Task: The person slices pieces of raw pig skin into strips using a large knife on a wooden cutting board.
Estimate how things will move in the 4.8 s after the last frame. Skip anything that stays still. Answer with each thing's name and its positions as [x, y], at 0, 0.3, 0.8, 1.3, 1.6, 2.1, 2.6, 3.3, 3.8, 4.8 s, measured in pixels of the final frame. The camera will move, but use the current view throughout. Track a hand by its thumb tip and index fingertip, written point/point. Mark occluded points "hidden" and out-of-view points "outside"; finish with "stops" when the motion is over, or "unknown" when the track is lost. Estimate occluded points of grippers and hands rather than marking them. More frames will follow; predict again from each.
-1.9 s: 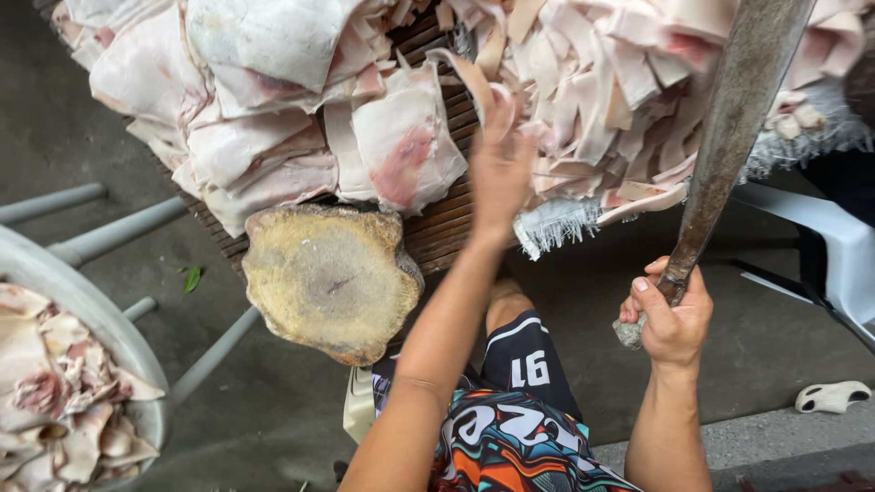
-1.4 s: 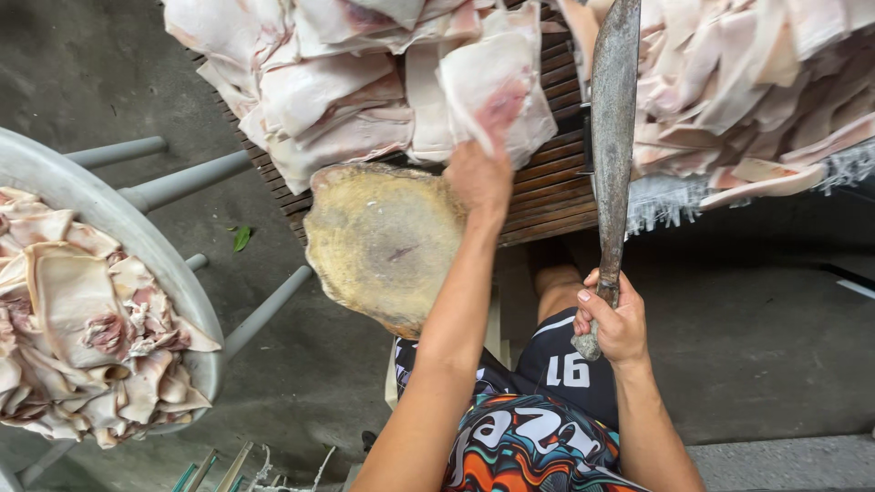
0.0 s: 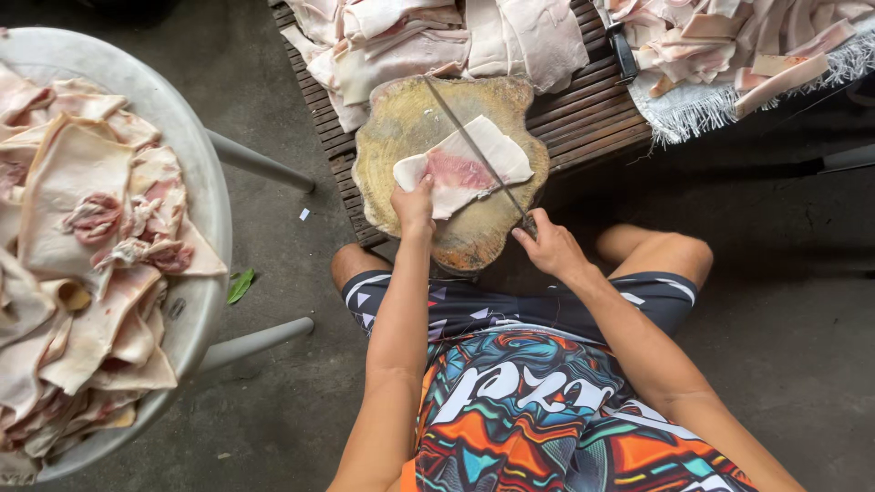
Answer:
large knife: [481, 157] [477, 159] [510, 122] [492, 165] [477, 140] [510, 127] [477, 166] [480, 134] [466, 174] [447, 192]
pig skin piece with pink patch: [462, 167] [444, 193] stops
left hand: [431, 168]/[421, 159] [412, 200]/[394, 186] [398, 197]/[385, 183] [402, 200]/[393, 186] [403, 207]/[389, 193] [404, 207]/[390, 193] [411, 206]/[396, 189] [407, 201]/[394, 194] [409, 201]/[397, 194] [396, 208]/[390, 203]
right hand: [506, 222]/[521, 205] [522, 244]/[523, 201] [559, 237]/[558, 197] [533, 239]/[528, 203] [524, 246]/[521, 211] [553, 256]/[560, 211] [525, 246]/[520, 212] [541, 254]/[540, 213] [519, 257]/[510, 225] [504, 267]/[495, 238]

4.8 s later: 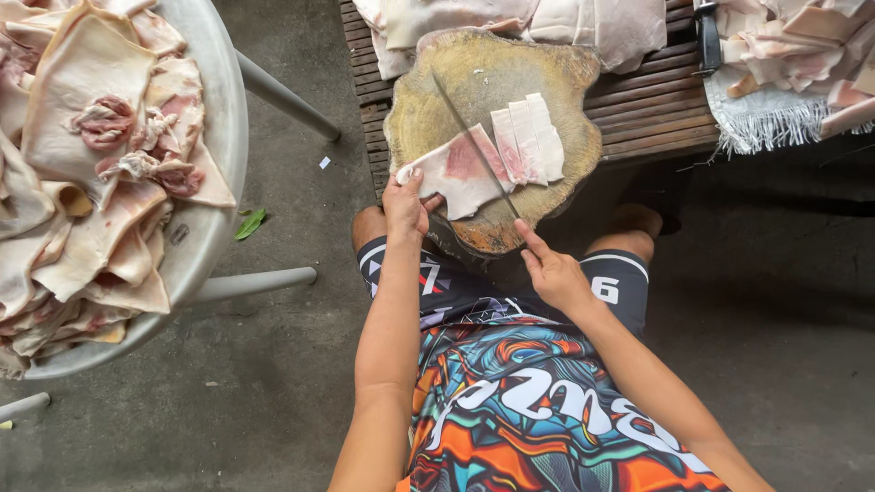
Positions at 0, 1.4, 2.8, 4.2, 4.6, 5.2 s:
large knife: [480, 153] [511, 124] [496, 141] [628, 98] [549, 122] [606, 93]
pig skin piece with pink patch: [476, 157] [494, 165] [500, 161] [525, 133] [513, 144] [593, 115]
left hand: [420, 165]/[416, 159] [440, 199]/[440, 199] [448, 196]/[449, 199] [579, 140]/[510, 101] [507, 174]/[489, 134] [606, 114]/[579, 92]
right hand: [524, 248]/[521, 213] [564, 267]/[572, 221] [536, 278]/[538, 247] [606, 227]/[630, 185] [566, 235]/[574, 198] [675, 226]/[678, 181]

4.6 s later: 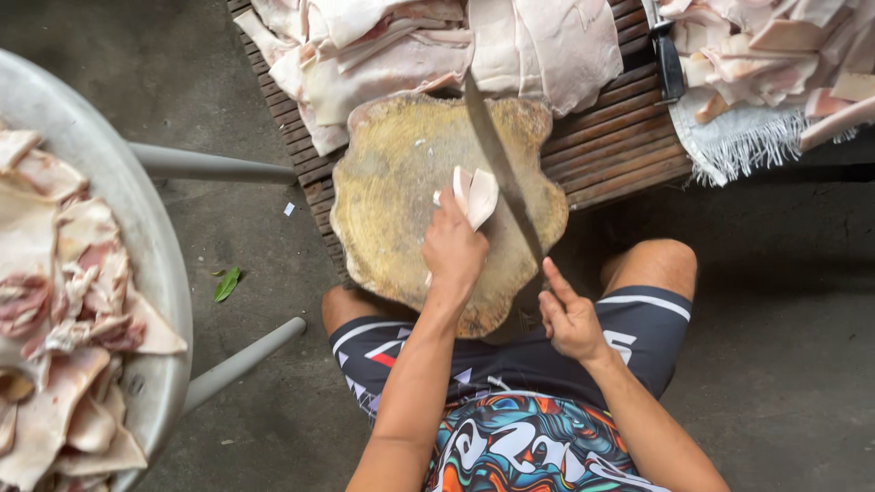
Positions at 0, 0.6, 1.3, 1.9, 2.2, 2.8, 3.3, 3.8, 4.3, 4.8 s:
large knife: [506, 175] [561, 148] outside [727, 32] [685, 65] [504, 196] [478, 167] [608, 230] [520, 171] [471, 192]
pig skin piece with pink patch: [472, 198] [548, 185] hidden hidden hidden hidden hidden hidden hidden hidden
rectangular pale pig skin piece: [567, 48] [567, 48] [558, 31] [569, 22] [568, 29] [456, 241] [451, 223] stops
left hand: [470, 232]/[444, 192] [562, 186]/[530, 155] [585, 45]/[536, 50] [586, 35]/[576, 43] [547, 50]/[530, 60] [398, 263]/[398, 261] [395, 223]/[396, 209] [393, 228]/[393, 210] stops
right hand: [542, 297]/[545, 255] [652, 309]/[650, 252] outside [752, 211]/[774, 156] [670, 225]/[700, 176] [547, 318]/[555, 271] [546, 310]/[546, 272] [606, 369]/[640, 345] [561, 295]/[564, 250] [534, 316]/[529, 271]

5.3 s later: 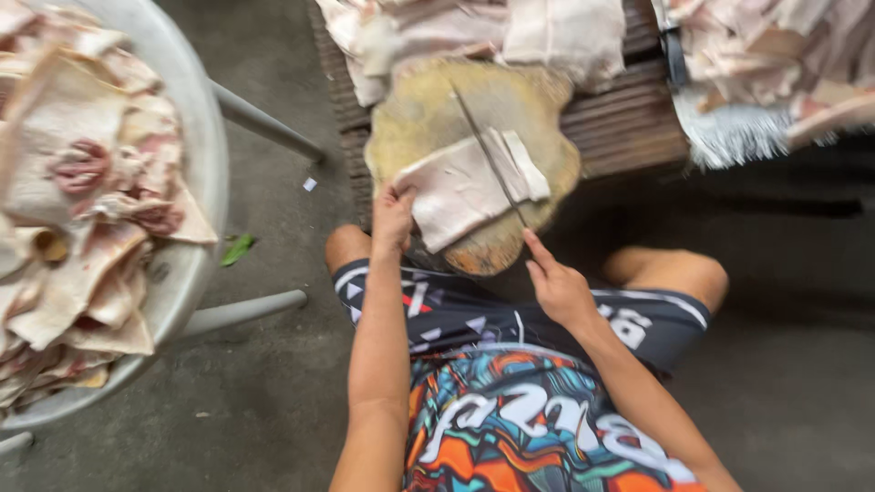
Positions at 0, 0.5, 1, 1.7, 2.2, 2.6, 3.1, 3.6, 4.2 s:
large knife: [491, 159] [470, 149] [663, 132] [515, 152] [612, 147] [497, 163] [459, 165] [463, 159] [469, 150]
rectangular pale pig skin piece: [468, 187] [473, 182] [475, 183] [476, 166] [478, 168] [479, 167] [491, 167] stops
left hand: [418, 183]/[418, 168] [425, 179]/[424, 163] [425, 180]/[424, 163] [434, 202]/[424, 198] [427, 203]/[417, 183] [433, 201]/[423, 182] [435, 196]/[435, 196] [433, 199]/[434, 197] [423, 210]/[425, 214]
right hand: [526, 259]/[526, 220] [517, 260]/[514, 223] [591, 299]/[631, 284] [545, 237]/[549, 198] [573, 293]/[607, 270] [542, 259]/[539, 223] [503, 264]/[499, 225] [514, 271]/[506, 235] [532, 284]/[533, 236]

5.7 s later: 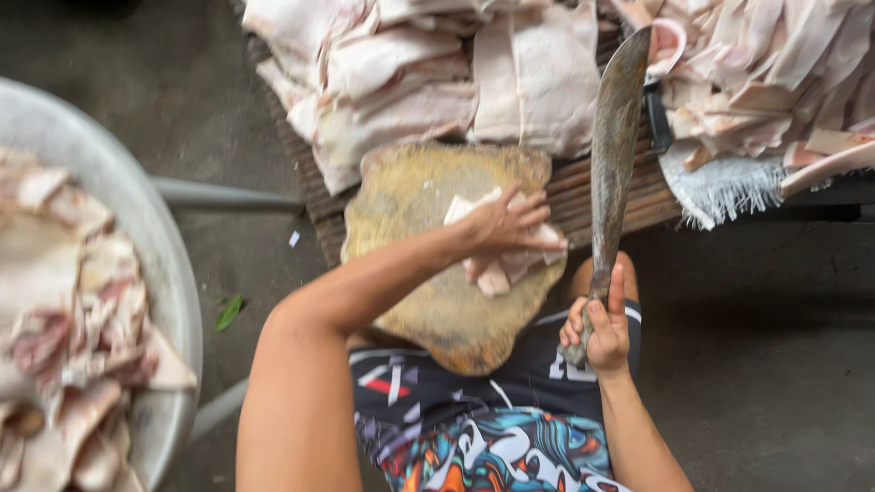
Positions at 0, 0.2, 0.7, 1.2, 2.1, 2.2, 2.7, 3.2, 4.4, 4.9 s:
large knife: [612, 164] [595, 172] [567, 205] outside [613, 96] [619, 95] [646, 121] [503, 201] [499, 235] [475, 233]
rectangular pale pig skin piece: [503, 243] [502, 235] [489, 182] outside hidden hidden hidden hidden hidden hidden
ragged pale pig skin piece: [547, 79] [547, 79] [547, 79] [547, 79] [555, 95] [556, 92] [563, 79] [456, 247] stops
left hand: [464, 281]/[562, 249] [496, 282]/[553, 246] [499, 249]/[481, 207] outside [565, 113]/[545, 108] [552, 111]/[547, 111] [569, 96]/[550, 85] [388, 257]/[387, 236] [402, 266]/[401, 245] [409, 263]/[408, 241]
right hand: [591, 296]/[621, 253] [587, 300]/[611, 255] [588, 334]/[599, 287] outside [615, 225]/[639, 179] [615, 222]/[641, 178] [615, 248]/[648, 200] [535, 323]/[546, 272] [547, 349]/[546, 310] [526, 351]/[524, 309]

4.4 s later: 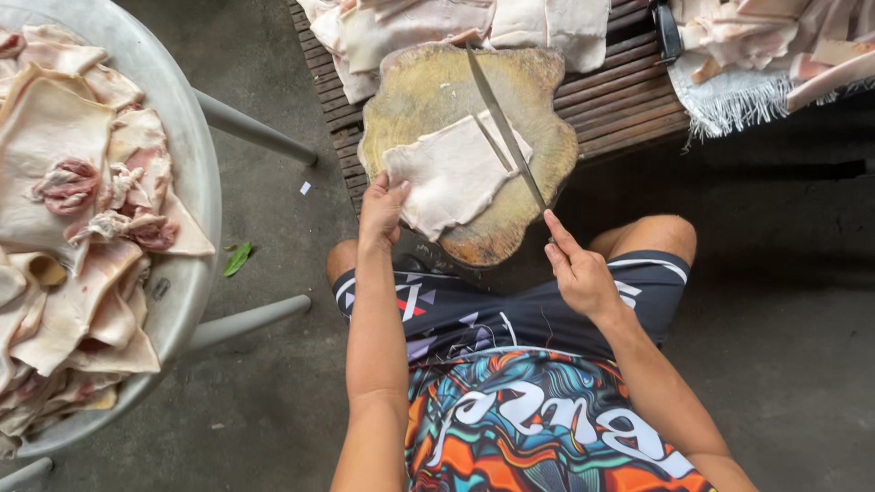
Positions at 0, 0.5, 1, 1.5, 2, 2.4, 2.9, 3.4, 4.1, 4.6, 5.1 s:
large knife: [507, 134] [486, 118] [487, 150] [480, 137] [620, 152] [478, 155] [451, 162] [447, 166] [442, 171] [534, 144] [494, 141]
ragged pale pig skin piece: [455, 172] [459, 169] [462, 168] [466, 171] [465, 172] [466, 174] [464, 176] [467, 178] [474, 167] stops
left hand: [412, 180]/[411, 161] [418, 174]/[419, 154] [416, 174]/[412, 150] [425, 175]/[424, 154] [424, 181]/[423, 161] [427, 184]/[426, 163] [416, 199]/[414, 190] [417, 202]/[417, 193] [424, 191]/[423, 187] [424, 197]/[422, 193] [418, 202]/[419, 203]
right hand: [550, 248]/[550, 211] [530, 240]/[530, 197] [521, 245]/[520, 208] [526, 255]/[524, 216] [580, 291]/[615, 269] [527, 260]/[525, 222] [493, 264]/[489, 230] [510, 273]/[510, 240] [493, 268]/[487, 234] [526, 281]/[537, 256] [544, 279]/[546, 231]

